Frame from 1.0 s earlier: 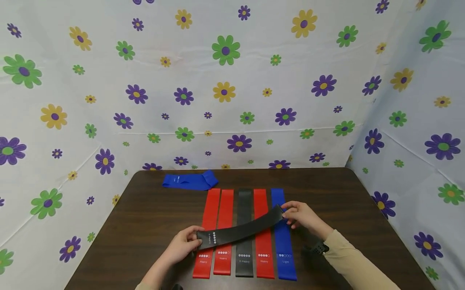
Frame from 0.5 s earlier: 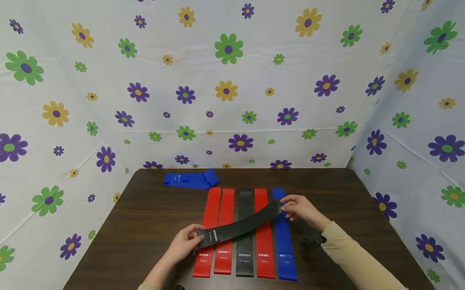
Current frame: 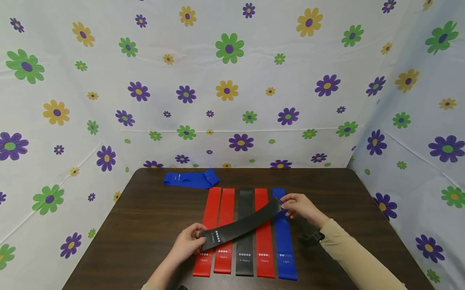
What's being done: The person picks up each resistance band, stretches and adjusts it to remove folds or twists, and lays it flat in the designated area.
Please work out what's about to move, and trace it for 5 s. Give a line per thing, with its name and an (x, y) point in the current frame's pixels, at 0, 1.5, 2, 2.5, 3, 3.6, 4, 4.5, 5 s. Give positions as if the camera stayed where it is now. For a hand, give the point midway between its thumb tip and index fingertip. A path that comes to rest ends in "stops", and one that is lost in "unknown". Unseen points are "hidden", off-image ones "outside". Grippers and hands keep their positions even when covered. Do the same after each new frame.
black resistance band: (244, 226) (266, 224) (273, 224) (278, 224) (288, 226) (292, 227) (297, 227) (298, 228) (301, 227)
left hand: (205, 238) (233, 246) (242, 250) (255, 256) (273, 266) (289, 277) (299, 281) (303, 282) (309, 281)
right hand: (282, 205) (296, 197) (297, 192) (297, 188) (299, 187) (298, 186) (299, 184) stops

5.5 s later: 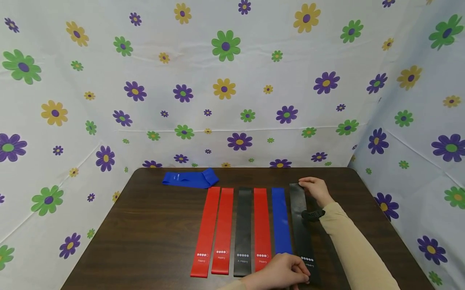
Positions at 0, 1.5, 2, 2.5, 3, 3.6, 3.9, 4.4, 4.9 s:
black resistance band: (301, 228) (301, 227) (287, 220) stops
blue resistance band: (191, 180) (191, 180) (191, 180) (191, 180) (191, 180) (191, 180) (190, 180) (198, 181) (209, 181)
left hand: (310, 283) (309, 282) (302, 266) (245, 223) (204, 202) (203, 202) (205, 205) stops
right hand: (302, 182) (301, 185) (303, 182) (274, 178) (227, 188) (204, 192) (205, 190) (219, 175) (235, 176)

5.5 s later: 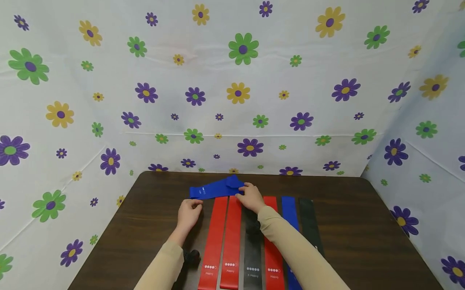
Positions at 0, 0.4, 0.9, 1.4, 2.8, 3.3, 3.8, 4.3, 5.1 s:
blue resistance band: (219, 188) (218, 188) (224, 185) (228, 191) (241, 187) (246, 192) (248, 197) (248, 238) (247, 240)
left hand: (200, 206) (194, 203) (197, 197) (205, 196) (212, 195) (209, 200) (208, 201) (208, 235) (202, 262)
right hand: (237, 193) (236, 192) (248, 185) (247, 191) (274, 184) (283, 189) (286, 188) (288, 236) (285, 257)

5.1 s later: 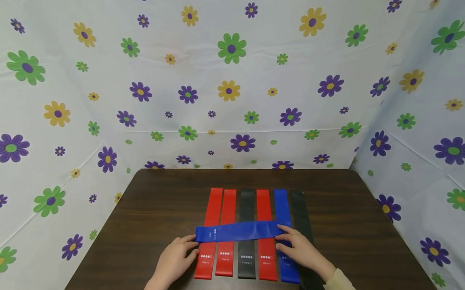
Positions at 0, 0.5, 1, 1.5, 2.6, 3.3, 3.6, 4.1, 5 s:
left hand: (198, 252) (193, 237) (197, 232) (194, 232) (195, 232) (196, 232) (196, 230) (197, 228) (193, 230)
right hand: (276, 245) (284, 227) (285, 227) (280, 226) stops

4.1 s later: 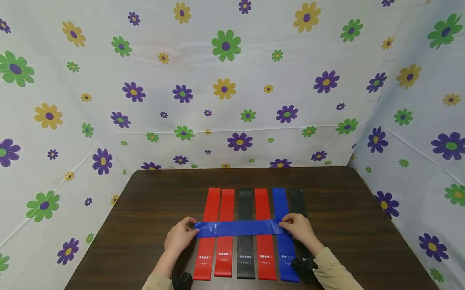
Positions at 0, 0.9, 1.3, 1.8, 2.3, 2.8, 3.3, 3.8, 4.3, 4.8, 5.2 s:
blue resistance band: (239, 228) (236, 228) (234, 227) (233, 226) (234, 225) (238, 224) (242, 222) (244, 221) (247, 220) (254, 219) (259, 224)
left hand: (195, 229) (191, 231) (188, 232) (186, 232) (187, 232) (193, 230) (199, 229) (202, 233) (204, 236) (211, 236) (219, 239)
right hand: (282, 226) (279, 225) (276, 224) (276, 221) (278, 218) (282, 215) (286, 209) (286, 206) (288, 204) (294, 201) (296, 201)

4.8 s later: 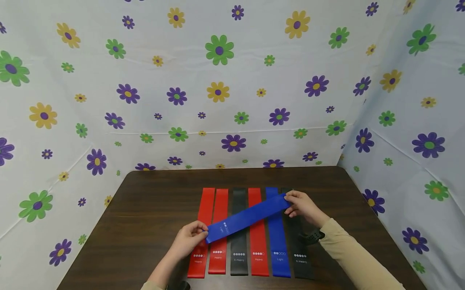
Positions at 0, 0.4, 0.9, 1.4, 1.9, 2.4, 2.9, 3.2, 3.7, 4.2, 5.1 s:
blue resistance band: (248, 217) (253, 222) (258, 223) (265, 220) (276, 220) (290, 224) (297, 224) (304, 225) (314, 225) (317, 226) (317, 229)
left hand: (206, 234) (214, 237) (220, 239) (229, 241) (247, 250) (272, 268) (294, 274) (306, 277) (325, 280) (330, 281) (332, 282)
right hand: (286, 200) (288, 199) (292, 198) (299, 195) (306, 189) (307, 184) (308, 181) (310, 180) (312, 181) (315, 181) (313, 186)

